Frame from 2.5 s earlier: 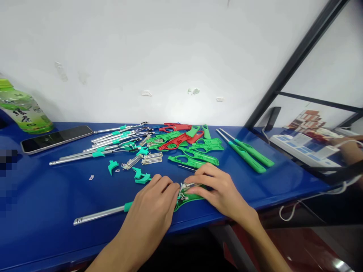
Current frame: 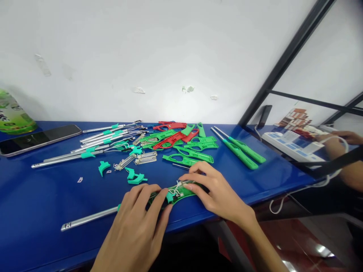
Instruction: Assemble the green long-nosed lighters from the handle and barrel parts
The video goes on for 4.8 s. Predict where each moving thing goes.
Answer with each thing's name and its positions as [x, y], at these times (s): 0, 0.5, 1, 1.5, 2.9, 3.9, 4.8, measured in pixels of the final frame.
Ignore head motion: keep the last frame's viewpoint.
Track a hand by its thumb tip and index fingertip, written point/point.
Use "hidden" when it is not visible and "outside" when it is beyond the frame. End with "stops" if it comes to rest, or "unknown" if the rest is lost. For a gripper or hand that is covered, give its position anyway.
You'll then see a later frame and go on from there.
left hand: [165, 205]/[170, 191] [164, 204]/[169, 190] [165, 204]/[172, 190] [165, 203]/[171, 191] [160, 205]/[178, 191] [160, 206]/[177, 192] [162, 209]/[175, 186]
right hand: [186, 183]/[179, 181] [188, 188]/[179, 185] [187, 190]/[178, 186] [188, 187]/[176, 185] [189, 189]/[176, 187] [193, 182]/[189, 186] [214, 164]/[203, 161]

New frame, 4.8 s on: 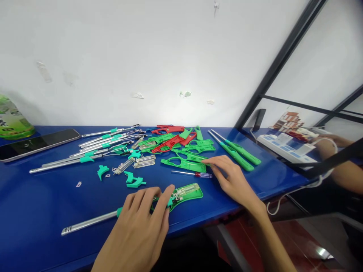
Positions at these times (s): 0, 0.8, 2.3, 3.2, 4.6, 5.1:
green handle cover shell: [184, 164] [183, 164] [184, 168] [178, 200] [172, 193] [175, 193]
left hand: [161, 212]/[174, 189] [154, 203]/[159, 184] [155, 204]/[164, 194] [135, 205]/[145, 191] [136, 200]/[144, 196] [139, 201]/[143, 211]
right hand: [211, 166]/[201, 164] [204, 172]/[202, 175] [204, 174]/[195, 171] [203, 183]/[190, 194] [200, 184]/[189, 178] [214, 166]/[203, 204]

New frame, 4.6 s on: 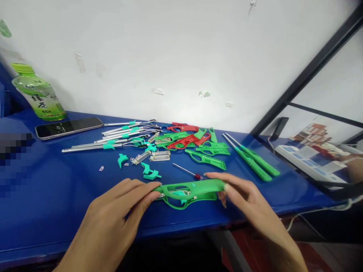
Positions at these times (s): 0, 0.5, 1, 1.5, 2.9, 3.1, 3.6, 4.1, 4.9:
green long-nosed lighter with metal barrel: [169, 198] [169, 198] [169, 198] [165, 198] [164, 198] [164, 199] [165, 198] [164, 198] [165, 207]
green handle cover shell: [191, 189] [194, 190] [189, 190] [189, 196] [188, 196] [189, 196] [187, 197] [188, 198] [194, 206]
left hand: [160, 189]/[163, 188] [161, 191]/[160, 202] [163, 191]/[168, 191] [158, 192]/[165, 190] [153, 196]/[165, 193] [155, 194]/[165, 192] [156, 194]/[166, 194] [140, 199]/[147, 200] [143, 213]/[164, 198]
right hand: [219, 185]/[204, 178] [234, 168]/[218, 205] [223, 184]/[207, 181] [208, 199]/[201, 183] [205, 196]/[197, 185] [204, 196]/[197, 185] [193, 199]/[184, 187] [191, 203]/[183, 190] [196, 216]/[190, 194]

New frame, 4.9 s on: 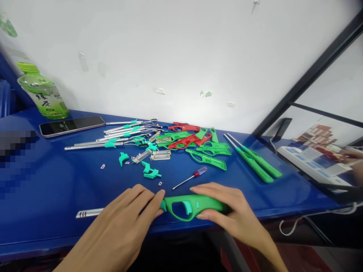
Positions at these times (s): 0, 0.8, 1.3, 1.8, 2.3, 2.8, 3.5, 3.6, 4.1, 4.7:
green long-nosed lighter with metal barrel: [166, 206] [159, 202] [159, 206] [139, 199] [138, 202] [134, 206] stops
green handle cover shell: [194, 206] [186, 200] [186, 208] [167, 200] [166, 203] stops
small screwdriver with red-purple handle: [193, 176] [193, 176] [193, 176] [193, 176] [196, 175] [195, 176] [196, 174] [199, 170] hidden hidden
left hand: [143, 211]/[165, 197] [127, 214]/[155, 198] [151, 219]/[166, 202] [141, 205]/[149, 200] [145, 208]/[154, 195] [132, 165]/[140, 170] [126, 159]/[131, 163] [123, 157]/[128, 160] [147, 148]/[136, 158] [161, 141]/[154, 152]
right hand: [196, 215]/[190, 193] [188, 213]/[187, 191] [191, 216]/[181, 201] [207, 178]/[196, 169] [203, 176]/[195, 175] [202, 178]/[193, 176] [203, 176]/[195, 174] [205, 175]/[198, 172] [274, 159]/[287, 145] [245, 151]/[251, 149]

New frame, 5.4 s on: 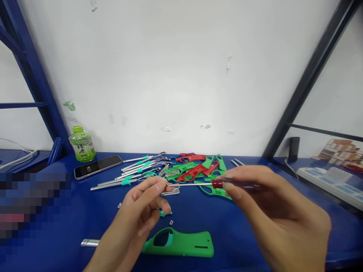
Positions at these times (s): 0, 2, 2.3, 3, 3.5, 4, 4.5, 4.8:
green handle cover shell: [179, 245] [179, 245] [179, 245] [179, 245] [179, 245] [179, 245] [196, 243] [196, 243]
small screwdriver with red-purple handle: [216, 184] [226, 183] [227, 182] [229, 181] [237, 184] [228, 199] [225, 216] [220, 220]
tiny screw: [167, 184] [174, 190] [176, 190] [179, 190] [196, 206] [208, 228] [213, 239] hidden
left hand: [169, 178]/[166, 190] [173, 184]/[173, 194] unknown
right hand: [226, 183]/[227, 183] [232, 178]/[244, 173] [233, 177]/[243, 173] [236, 174]/[246, 164] [242, 172]/[252, 160] [231, 183]/[224, 170] [230, 208]/[216, 204] [227, 214]/[209, 211]

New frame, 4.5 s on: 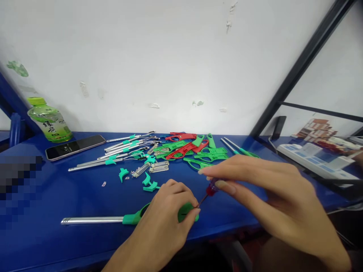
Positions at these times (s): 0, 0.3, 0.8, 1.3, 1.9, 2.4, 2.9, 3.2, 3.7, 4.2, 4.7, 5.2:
green long-nosed lighter with metal barrel: [136, 218] [137, 219] [138, 218] [137, 218] [137, 216] [139, 214] [143, 213] stops
small screwdriver with red-purple handle: [210, 190] [205, 193] [207, 185] [205, 188] [203, 184] [205, 183] [208, 184] [209, 180] [209, 185] [208, 188] [209, 191] [209, 190]
left hand: [197, 208]/[197, 216] [193, 205]/[196, 212] [195, 212]/[199, 209] [196, 201]/[198, 213] [192, 196]/[196, 210] [193, 198]/[196, 207] [195, 198]/[198, 207] [194, 198]/[198, 206] [194, 200]/[200, 207] stops
right hand: [216, 181]/[202, 178] [212, 187]/[195, 185] [197, 189]/[204, 189] [200, 184]/[194, 177] [199, 174]/[194, 176] [199, 179]/[200, 176] [202, 178]/[200, 177] [197, 183]/[209, 180] [202, 180]/[210, 179] [200, 178]/[205, 180] [208, 190]/[202, 185] [199, 187]/[203, 178]

